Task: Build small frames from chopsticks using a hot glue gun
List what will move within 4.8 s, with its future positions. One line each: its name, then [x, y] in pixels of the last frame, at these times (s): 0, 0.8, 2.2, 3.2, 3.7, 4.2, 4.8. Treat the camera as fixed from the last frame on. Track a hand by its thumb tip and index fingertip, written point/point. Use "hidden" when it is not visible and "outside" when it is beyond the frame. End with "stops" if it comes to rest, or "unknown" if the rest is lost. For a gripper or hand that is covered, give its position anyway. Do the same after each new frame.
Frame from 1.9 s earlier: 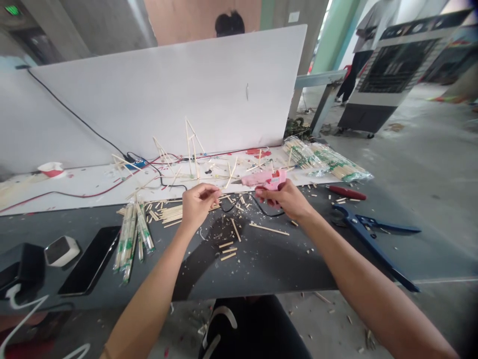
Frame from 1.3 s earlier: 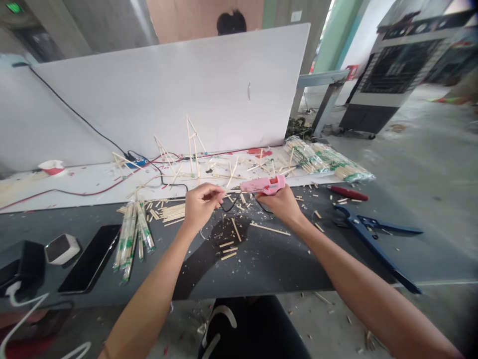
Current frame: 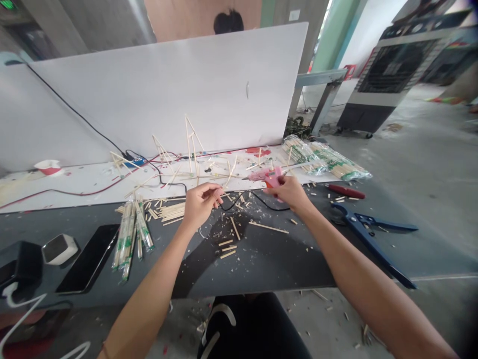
short chopstick piece: [225, 192] [223, 194] [248, 228] [244, 210] stops
longer chopstick piece: [235, 228] [234, 223] [259, 233] [259, 198] [252, 200] stops
left hand: [223, 190]/[223, 191] [220, 186]/[221, 191] [246, 225]/[247, 229] [245, 211]/[242, 214] stops
right hand: [262, 190]/[270, 189] [237, 221]/[239, 224] [256, 220]/[256, 223] [251, 188]/[256, 197] [248, 191]/[247, 197] stops

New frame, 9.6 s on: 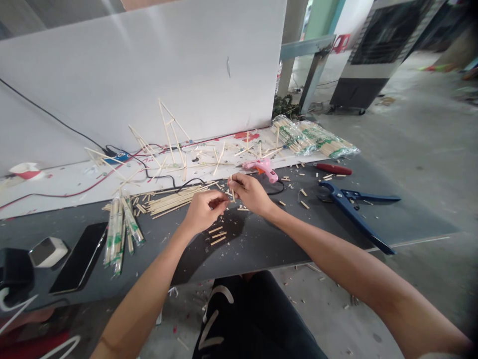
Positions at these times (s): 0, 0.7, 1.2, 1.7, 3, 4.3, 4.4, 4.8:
short chopstick piece: [229, 197] [229, 197] [219, 187] stops
longer chopstick piece: [233, 189] [233, 189] [228, 186] [224, 185] [224, 189] stops
left hand: [229, 202]/[229, 206] [230, 202]/[229, 206] [219, 190]/[220, 192] stops
right hand: [229, 182]/[232, 190] [229, 181]/[232, 189] [233, 177]/[226, 168] [225, 187]/[223, 189] [226, 190]/[224, 194] stops

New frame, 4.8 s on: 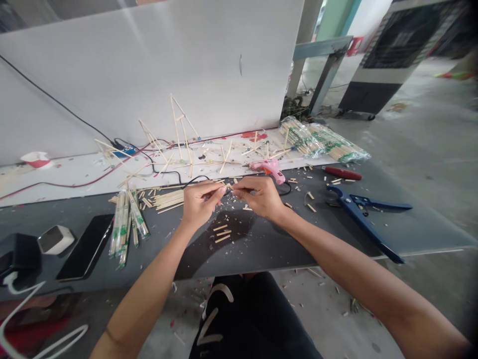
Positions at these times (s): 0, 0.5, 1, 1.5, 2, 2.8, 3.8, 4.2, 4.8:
short chopstick piece: [226, 185] [226, 186] [225, 186] [226, 182] [225, 184] [225, 185] [225, 181] [241, 230] [247, 246]
longer chopstick piece: [232, 187] [232, 188] [232, 188] [233, 183] [232, 184] [231, 187] [232, 183] [250, 224] [251, 231]
left hand: [225, 190]/[228, 188] [225, 190]/[227, 189] [225, 189]/[227, 189] [226, 189]/[227, 181] [223, 188]/[225, 185] [225, 188]/[225, 186] [225, 185]/[225, 183] [219, 208]/[224, 204] [241, 246]/[247, 248]
right hand: [234, 190]/[231, 193] [234, 190]/[232, 194] [233, 190]/[232, 195] [234, 185]/[232, 188] [234, 187]/[231, 191] [233, 189]/[231, 193] [233, 187]/[233, 189] [256, 220]/[249, 227] [256, 227]/[250, 230]

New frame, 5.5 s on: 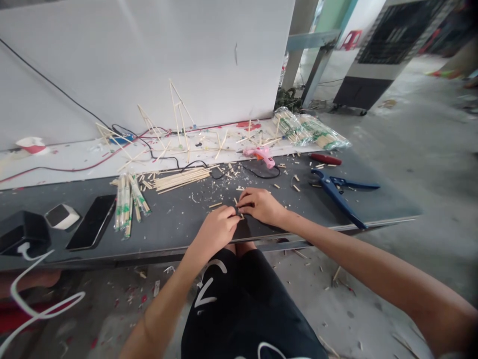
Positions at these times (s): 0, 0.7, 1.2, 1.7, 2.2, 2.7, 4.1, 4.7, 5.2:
pink hot glue gun: [261, 155] [261, 155] [261, 155] [261, 155] [260, 153] [276, 144] [255, 202] stops
left hand: [238, 218]/[240, 224] [241, 220]/[239, 225] [241, 220]/[240, 225] [216, 210]/[222, 209] [211, 208]/[216, 211] [213, 210]/[216, 214] [205, 207]/[204, 205] stops
right hand: [240, 209]/[236, 209] [240, 208]/[236, 210] [240, 208]/[236, 210] [246, 194]/[240, 193] [265, 159]/[272, 161] [271, 165]/[280, 158] [246, 213]/[254, 213] [250, 214]/[257, 213] [247, 214]/[253, 214]

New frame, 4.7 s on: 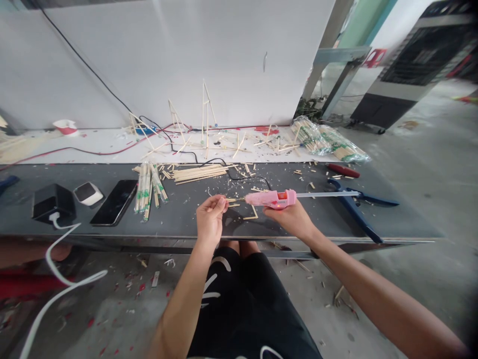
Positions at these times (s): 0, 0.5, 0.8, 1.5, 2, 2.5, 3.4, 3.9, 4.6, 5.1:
pink hot glue gun: [271, 199] [272, 198] [285, 173] [286, 156] [292, 162] stops
short chopstick piece: [235, 199] [235, 199] [226, 197] [220, 196] [250, 203] [263, 215] stops
left hand: [227, 199]/[223, 198] [226, 198]/[223, 198] [222, 196]/[221, 197] [218, 192]/[223, 201] [252, 202]/[254, 211] [246, 211]/[249, 212] [251, 215]/[261, 213] [251, 215]/[260, 213] [251, 215]/[255, 220] [251, 215]/[256, 221]
right hand: [268, 212]/[274, 211] [264, 211]/[270, 212] [271, 185]/[280, 184] [280, 164]/[282, 165] [251, 206]/[250, 207] [270, 212]/[266, 217] stops

